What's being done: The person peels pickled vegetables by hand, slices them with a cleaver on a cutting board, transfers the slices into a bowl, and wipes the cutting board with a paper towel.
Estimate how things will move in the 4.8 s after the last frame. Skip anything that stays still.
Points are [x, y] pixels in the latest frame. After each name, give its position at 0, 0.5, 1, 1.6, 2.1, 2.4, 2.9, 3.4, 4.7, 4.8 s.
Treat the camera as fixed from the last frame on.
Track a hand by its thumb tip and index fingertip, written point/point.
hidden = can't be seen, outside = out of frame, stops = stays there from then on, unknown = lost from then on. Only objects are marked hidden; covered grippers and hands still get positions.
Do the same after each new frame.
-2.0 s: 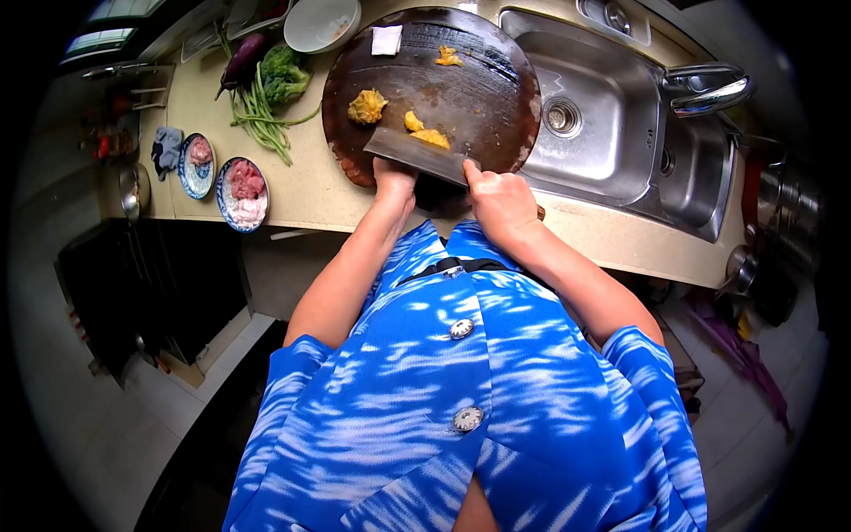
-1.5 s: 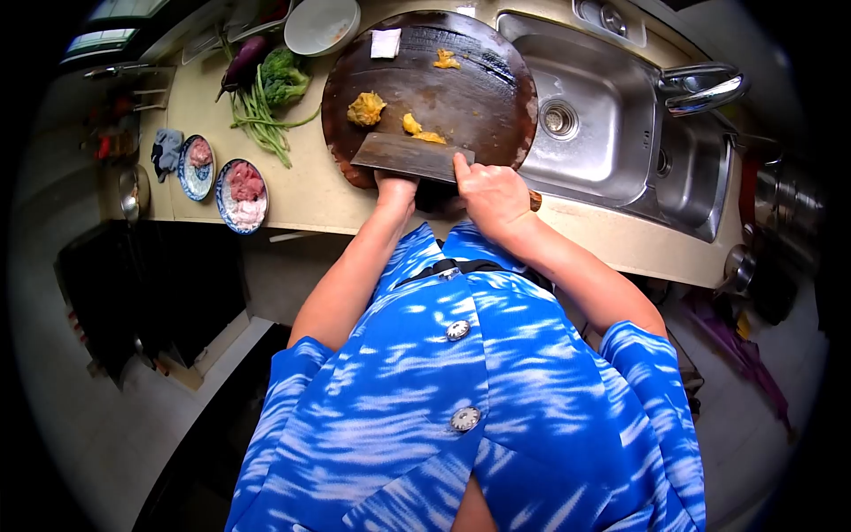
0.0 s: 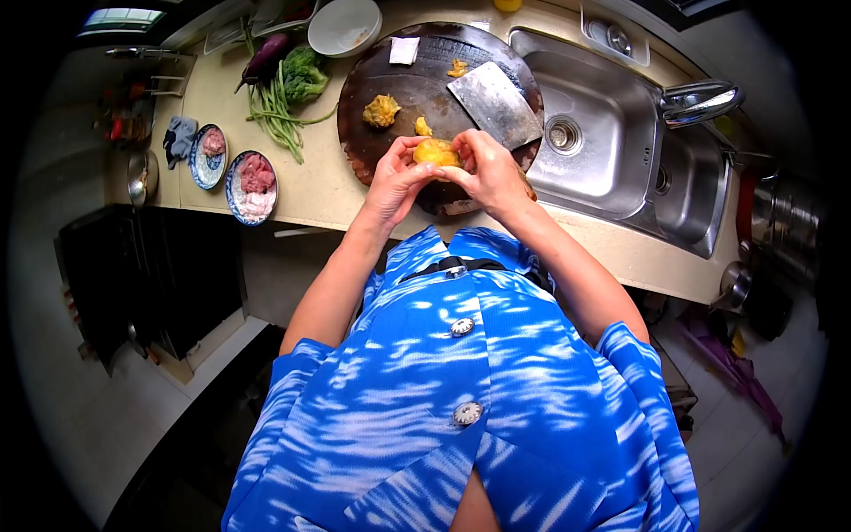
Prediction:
yellow pickled vegetable chunk: [436, 156] [439, 155] [437, 161] [436, 164] [432, 179] [412, 149] [430, 157] stops
left hand: [431, 165]/[424, 141] [446, 168]/[435, 141] [450, 162]/[446, 137] [437, 168]/[445, 145] [421, 188]/[444, 157] [397, 170]/[421, 125] [421, 176]/[441, 135] [429, 178]/[442, 149] [420, 135]/[426, 134] [419, 136]/[426, 137]
right hand: [440, 165]/[461, 152] [452, 162]/[460, 156] [462, 154]/[466, 152] [463, 143]/[467, 142] [488, 130]/[491, 134] [481, 122]/[474, 126] [462, 131]/[462, 124] [450, 151]/[452, 147] [445, 158]/[453, 163] [442, 158]/[451, 165]

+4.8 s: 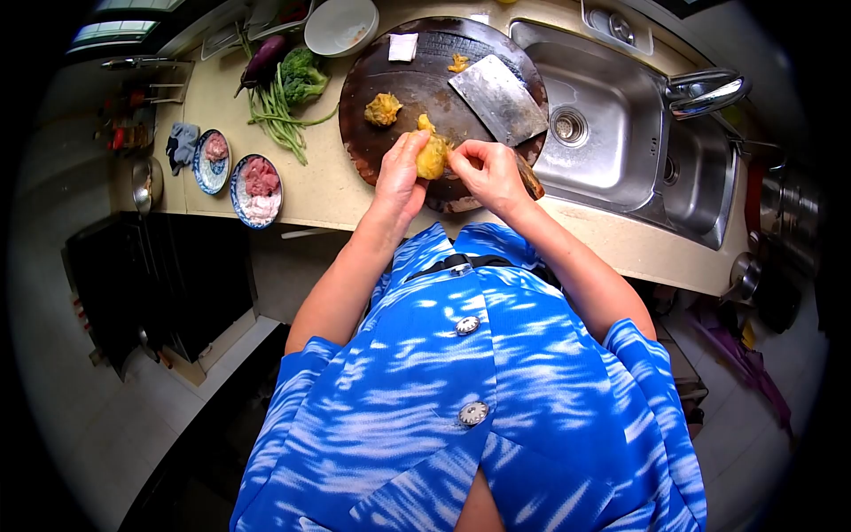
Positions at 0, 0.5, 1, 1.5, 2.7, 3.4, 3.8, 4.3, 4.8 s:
yellow pickled vegetable chunk: [433, 158] [430, 159] [428, 157] [433, 157] [419, 154] [403, 145] [430, 141] [430, 149] [431, 156]
left hand: [422, 134]/[429, 135] [428, 138]/[425, 143] [420, 134]/[422, 140] [426, 135]/[425, 142] [404, 133]/[416, 132] [389, 129]/[413, 121] [419, 134]/[426, 120] [432, 144]/[428, 124] [440, 146]/[435, 132]
right hand: [445, 156]/[455, 162] [451, 157]/[454, 164] [444, 163]/[451, 164] [447, 166]/[454, 164] [469, 123]/[457, 111] [464, 117]/[471, 116] [433, 152]/[452, 138] [451, 149]/[450, 139] [452, 156]/[450, 144]

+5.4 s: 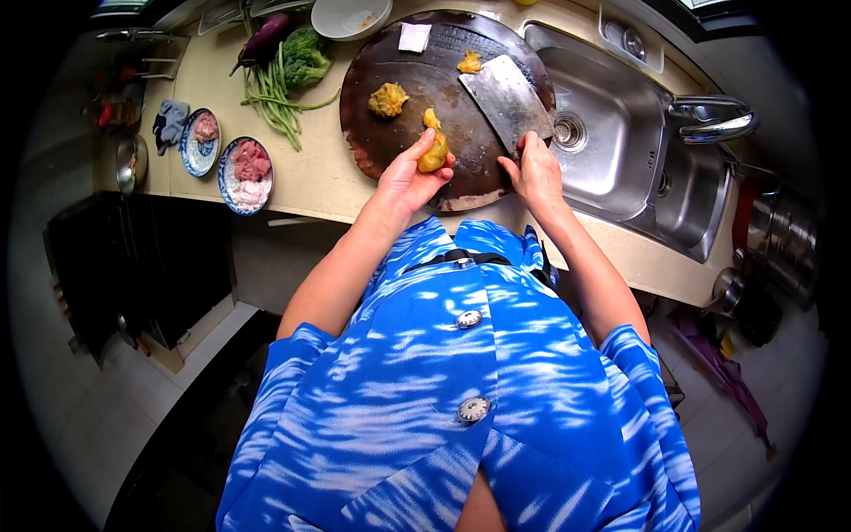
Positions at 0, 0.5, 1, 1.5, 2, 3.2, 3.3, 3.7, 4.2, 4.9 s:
steel cleaver with wooden handle: [509, 108] [518, 120] [453, 160] [456, 160] [492, 131] [481, 119] stops
yellow pickled vegetable chunk: [433, 152] [432, 151] [444, 135] [448, 134] [436, 154] [429, 144] [429, 145] [436, 143] [438, 142] [439, 150]
left hand: [429, 130]/[436, 135] [429, 143]/[433, 136] [421, 136]/[430, 133] [416, 136]/[433, 135] [433, 149]/[443, 138] [422, 142]/[445, 137] [421, 143]/[440, 143] [432, 143]/[450, 149] stops
right hand: [505, 159]/[525, 144] [532, 164]/[545, 140] [503, 198]/[489, 161] [510, 188]/[491, 154] [531, 171]/[524, 135] [443, 160]/[450, 142] [444, 158]/[449, 144] [449, 157]/[456, 154] [456, 159]/[460, 156] [451, 143]/[461, 133]

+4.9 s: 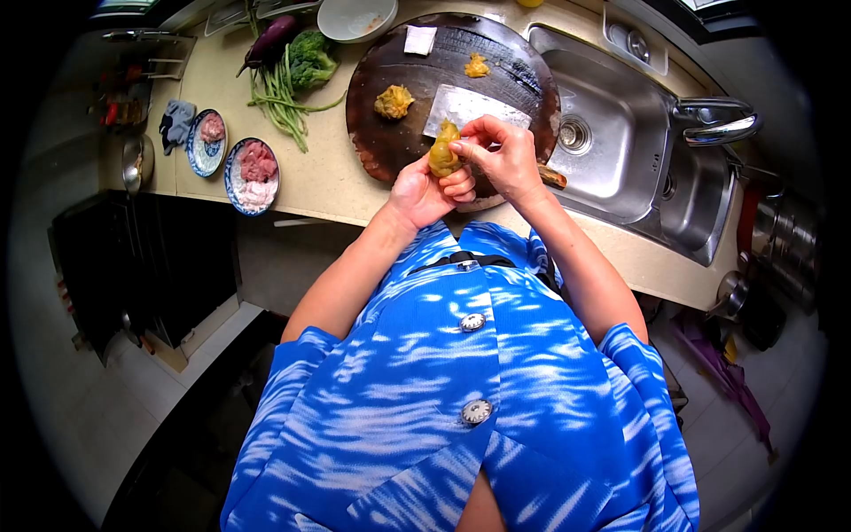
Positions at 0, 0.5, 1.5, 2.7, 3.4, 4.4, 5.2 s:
yellow pickled vegetable chunk: [444, 152] [454, 153] [448, 152] [458, 162] [462, 163] [454, 157] [446, 153]
left hand: [442, 145]/[459, 155] [447, 148]/[464, 158] [452, 145]/[450, 144] [465, 155]/[457, 159] [468, 157]/[466, 157] [459, 155]/[460, 149] [449, 146]/[451, 143]
right hand: [456, 145]/[466, 135] [472, 144]/[470, 133] [473, 154]/[484, 155] [482, 154]/[479, 150] [490, 153]/[487, 146] [485, 148]/[479, 149] [477, 154]/[477, 152]

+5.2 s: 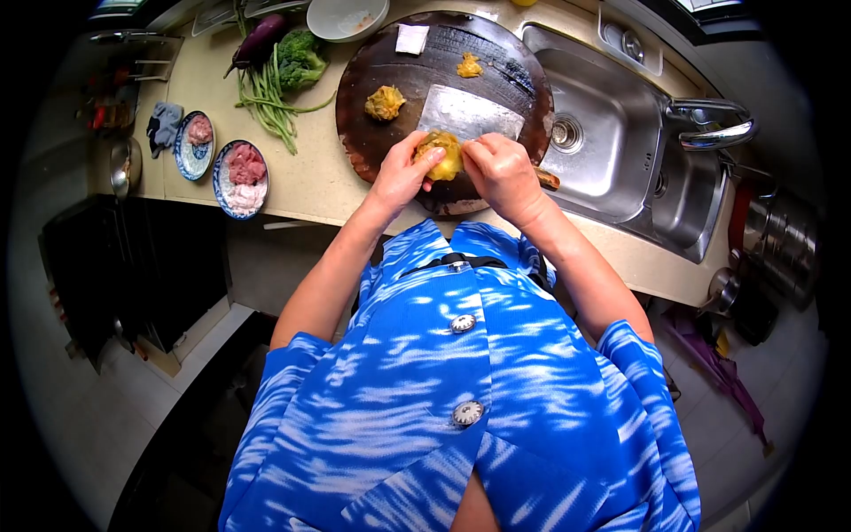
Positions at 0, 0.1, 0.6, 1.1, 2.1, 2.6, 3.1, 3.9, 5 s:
yellow pickled vegetable chunk: [440, 156] [441, 157] [448, 158] [438, 144] [437, 140] [433, 138] [434, 142] [432, 156] [433, 145]
left hand: [443, 149]/[445, 146] [444, 152]/[445, 146] [447, 154]/[451, 143] [438, 139]/[440, 136] [442, 138]/[441, 130] [431, 137]/[433, 123] [430, 137]/[435, 127] [437, 155]/[440, 143] [432, 145]/[435, 128]
right hand: [472, 157]/[472, 155] [469, 157]/[471, 156] [489, 82]/[476, 69] [477, 88]/[477, 82] [457, 125]/[462, 125] [450, 118]/[453, 118] [450, 118]/[452, 116] [454, 148]/[455, 149] [454, 142]/[453, 152]

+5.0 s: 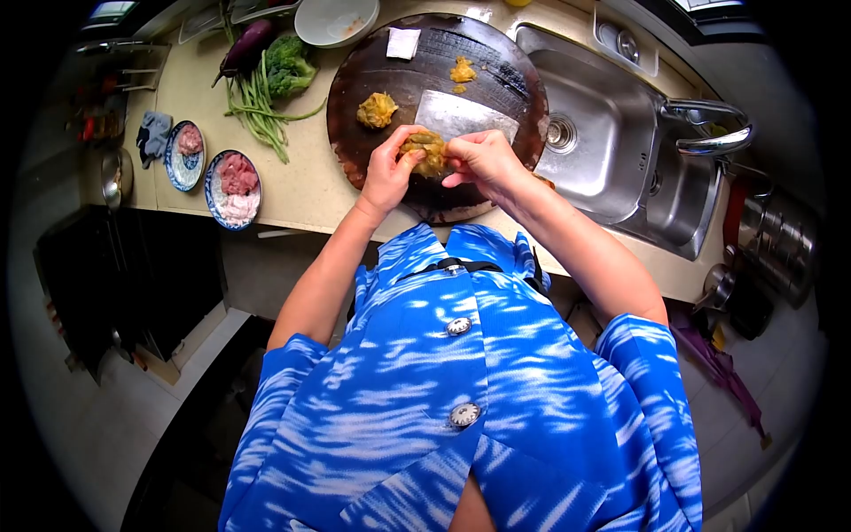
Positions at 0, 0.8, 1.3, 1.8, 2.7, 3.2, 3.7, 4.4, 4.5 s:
steel cleaver with wooden handle: [471, 125] [469, 133] [479, 147] [474, 152] [449, 181] [452, 160] [453, 150] [436, 175] [430, 187]
yellow pickled vegetable chunk: [424, 153] [415, 150] [414, 161] [412, 159] [407, 163] [416, 162] stops
left hand: [423, 152]/[426, 135] [414, 153]/[407, 140] [403, 156]/[401, 142] [391, 152]/[389, 148] [395, 148]/[394, 147] [408, 143]/[409, 142] [412, 140]/[413, 139] [401, 158]/[405, 158] [402, 158]/[405, 156]
right hand: [445, 149]/[444, 159] [508, 183]/[514, 162] [524, 186]/[524, 167] [510, 179]/[517, 189] [484, 184]/[499, 204] [474, 159]/[483, 176] [473, 154]/[482, 166] [475, 192]/[486, 200] [473, 199]/[484, 207]

